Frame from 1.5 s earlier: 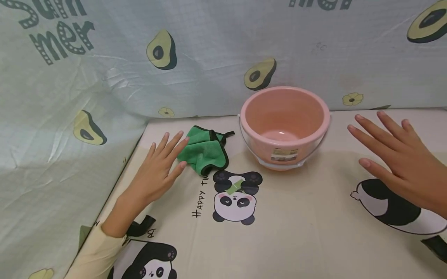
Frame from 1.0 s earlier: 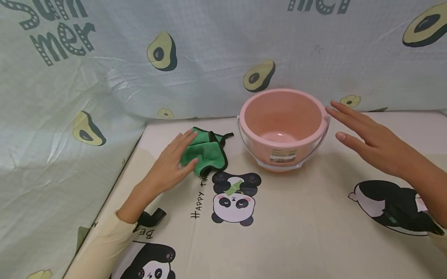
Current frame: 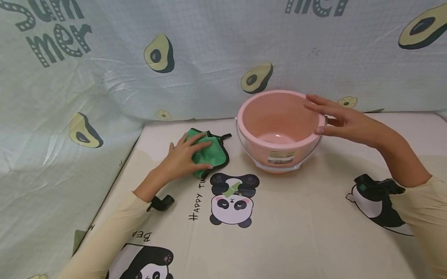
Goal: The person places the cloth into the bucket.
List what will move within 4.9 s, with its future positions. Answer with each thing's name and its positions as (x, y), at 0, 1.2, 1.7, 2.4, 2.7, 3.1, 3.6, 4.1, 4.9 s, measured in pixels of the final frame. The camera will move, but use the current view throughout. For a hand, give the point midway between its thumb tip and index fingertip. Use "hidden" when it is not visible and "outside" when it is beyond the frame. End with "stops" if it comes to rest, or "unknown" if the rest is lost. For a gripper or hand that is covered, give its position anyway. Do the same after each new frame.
green cloth with black trim: (208, 153) (214, 147) (212, 138) (216, 138) (215, 136) (212, 130) (214, 124) (216, 118) (225, 105)
left hand: (208, 154) (215, 144) (210, 130) (212, 122) (211, 122) (209, 119) (211, 113) (212, 107) (221, 93)

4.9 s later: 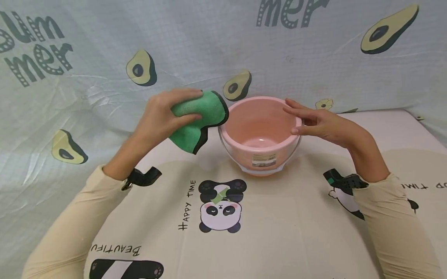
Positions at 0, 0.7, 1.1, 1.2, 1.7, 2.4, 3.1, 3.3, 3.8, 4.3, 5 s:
green cloth with black trim: (199, 119) (211, 102) (220, 98) (224, 98) (235, 99) (241, 110) (249, 116) (250, 117) (253, 123) (257, 129) (257, 134)
left hand: (198, 106) (210, 90) (221, 86) (225, 85) (238, 87) (247, 101) (257, 111) (258, 113) (260, 119) (263, 121) (256, 118)

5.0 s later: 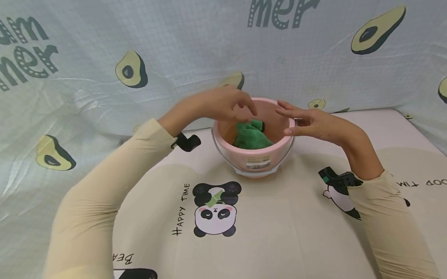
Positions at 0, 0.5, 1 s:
left hand: (250, 119) (228, 137) unknown

